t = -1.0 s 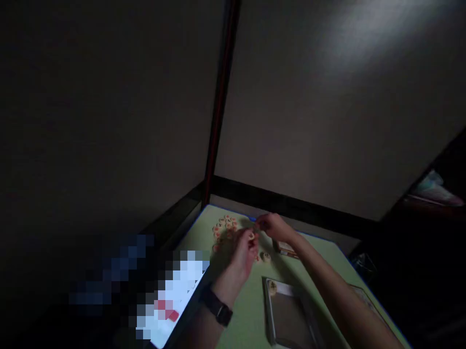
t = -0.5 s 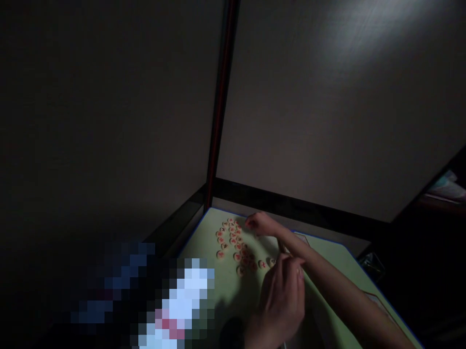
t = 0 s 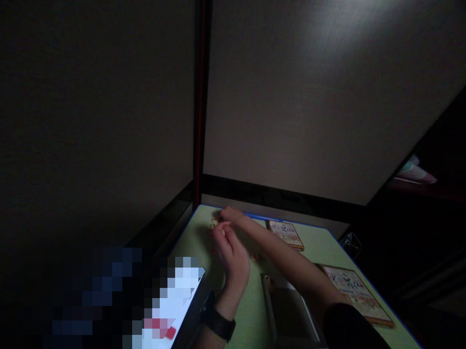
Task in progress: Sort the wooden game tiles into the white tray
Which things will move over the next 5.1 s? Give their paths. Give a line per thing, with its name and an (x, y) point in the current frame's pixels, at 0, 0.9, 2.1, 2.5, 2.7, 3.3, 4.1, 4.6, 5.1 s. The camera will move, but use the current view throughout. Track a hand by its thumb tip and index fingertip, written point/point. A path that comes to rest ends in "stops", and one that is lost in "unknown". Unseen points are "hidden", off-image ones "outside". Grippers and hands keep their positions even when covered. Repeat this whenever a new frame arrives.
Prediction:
round wooden tile with black character: hidden hidden (271, 252) (273, 254) (277, 258) (269, 255) (268, 254) (287, 272) (285, 270)
left hand: (227, 226)/(230, 225) (249, 236)/(253, 236) (277, 245)/(267, 257) (278, 246)/(271, 259) (283, 253)/(276, 265) (276, 250)/(269, 260) (273, 252)/(275, 248) (294, 273)/(293, 262) (291, 266)/(291, 260)
right hand: (221, 223)/(221, 224) (221, 217)/(216, 217) (280, 295)/(277, 289) (280, 288)/(277, 279) (285, 278)/(283, 266) (281, 288)/(282, 287) (281, 281)/(276, 267) (289, 275)/(282, 262) (288, 276)/(282, 263)

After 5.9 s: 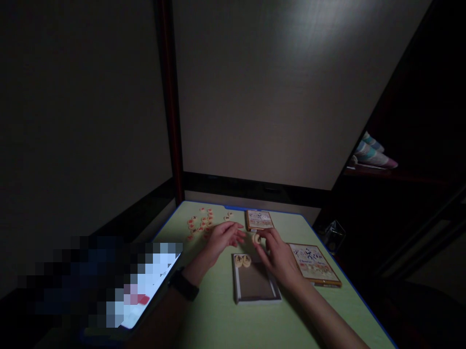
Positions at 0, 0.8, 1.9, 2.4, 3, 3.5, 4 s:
round wooden tile with black character: hidden hidden (236, 237) (236, 237) (247, 243) (243, 272) (241, 271)
left hand: (241, 225)/(242, 228) (251, 269)/(248, 257) (225, 230)/(228, 232) (225, 234)/(229, 232) (225, 233)/(228, 234) (229, 238)/(232, 240) (229, 239)/(233, 241)
right hand: (256, 244)/(256, 239) (256, 247)/(258, 249) (250, 246)/(248, 240) (243, 243)/(241, 231) (248, 246)/(240, 242) (247, 275)/(235, 267) (245, 277)/(236, 269)

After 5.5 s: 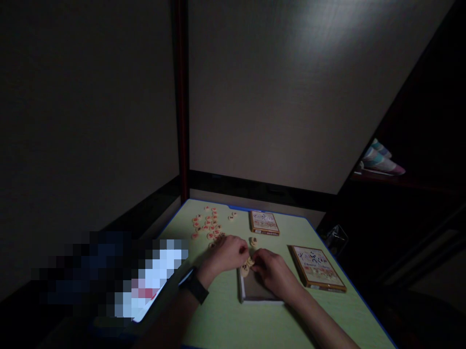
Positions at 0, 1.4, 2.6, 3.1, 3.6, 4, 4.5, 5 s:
left hand: (245, 251)/(246, 255) (244, 250)/(246, 255) (269, 278)/(264, 278) (268, 274)/(264, 276) (268, 274)/(263, 276) (262, 265)/(260, 268) (254, 254)/(252, 263) (229, 217)/(232, 229)
right hand: (259, 267)/(255, 266) (256, 267)/(252, 264) (231, 217)/(230, 220) (234, 214)/(228, 214) (231, 221)/(224, 223) (225, 216)/(219, 218) (201, 217)/(198, 218) (238, 216)/(230, 212)

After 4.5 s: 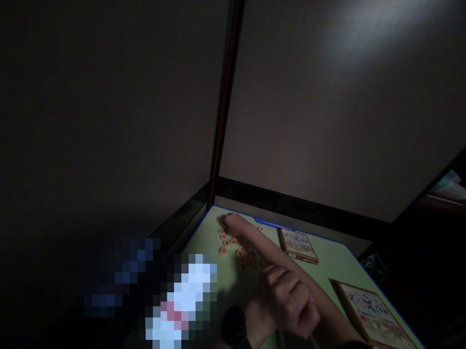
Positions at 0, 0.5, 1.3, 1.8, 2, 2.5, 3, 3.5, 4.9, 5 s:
round wooden tile with black character: (261, 233) (267, 233) (306, 278) (305, 287) (305, 289) (309, 286) (315, 289) (310, 294) (305, 275) (303, 274)
left hand: (308, 298)/(303, 308) (266, 239)/(269, 253) (308, 285)/(300, 269) (307, 290)/(295, 274) (306, 289)/(293, 273) (306, 296)/(299, 268) (307, 288)/(305, 281) (307, 295)/(302, 275) (297, 307)/(287, 291) (296, 308)/(288, 291)
right hand: (226, 228)/(223, 229) (274, 238)/(265, 231) (315, 289)/(307, 274) (311, 296)/(302, 283) (311, 297)/(301, 282) (313, 295)/(307, 281) (318, 297)/(316, 284) (308, 302)/(307, 285) (311, 280)/(304, 281) (309, 280)/(304, 282)

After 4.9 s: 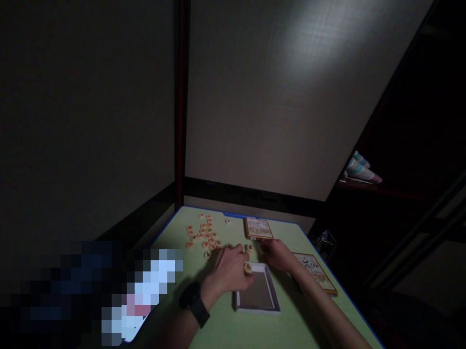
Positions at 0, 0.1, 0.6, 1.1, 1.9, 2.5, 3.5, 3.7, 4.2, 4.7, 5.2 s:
round wooden tile with black character: (248, 248) (248, 248) (248, 248) (250, 245) (247, 279) stops
round wooden tile with black character: (263, 252) (262, 251) (262, 253) (261, 252) (261, 252) (261, 252) (250, 290) (247, 292) (240, 290) (242, 292) (240, 288)
left hand: (252, 276)/(246, 266) (251, 277)/(246, 267) (240, 246)/(236, 249) (235, 244)/(235, 250) (238, 249)/(238, 257) (238, 249)/(238, 257) (236, 255)/(240, 257) (238, 257)/(239, 263) (236, 258)/(238, 264) (236, 257)/(238, 264) (234, 250)/(236, 256)
right hand: (267, 255)/(262, 257) (266, 255)/(262, 258) (262, 255)/(257, 246) (251, 247)/(248, 250) (256, 286)/(250, 280) (256, 271)/(254, 266) (255, 295)/(249, 290) (250, 298)/(243, 292) (249, 300)/(234, 288) (253, 299)/(243, 293) (261, 269)/(259, 268)

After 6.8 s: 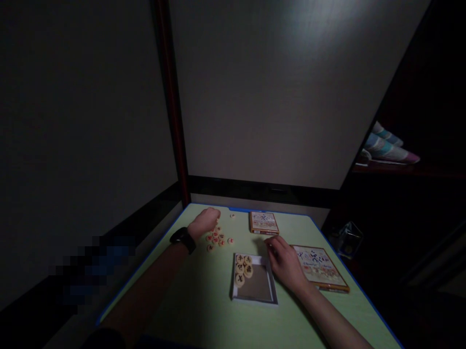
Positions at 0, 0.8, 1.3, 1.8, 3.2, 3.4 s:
round wooden tile with red character: (218, 216) (218, 262) (218, 255) (218, 255) hidden hidden
left hand: (213, 221)/(216, 222) (218, 263)/(217, 264) (211, 222)/(215, 223) unknown
right hand: (270, 248)/(263, 246) (265, 255)/(258, 256) (267, 255)/(259, 255) (268, 255)/(259, 255) (273, 233)/(264, 231) (268, 238)/(261, 239)

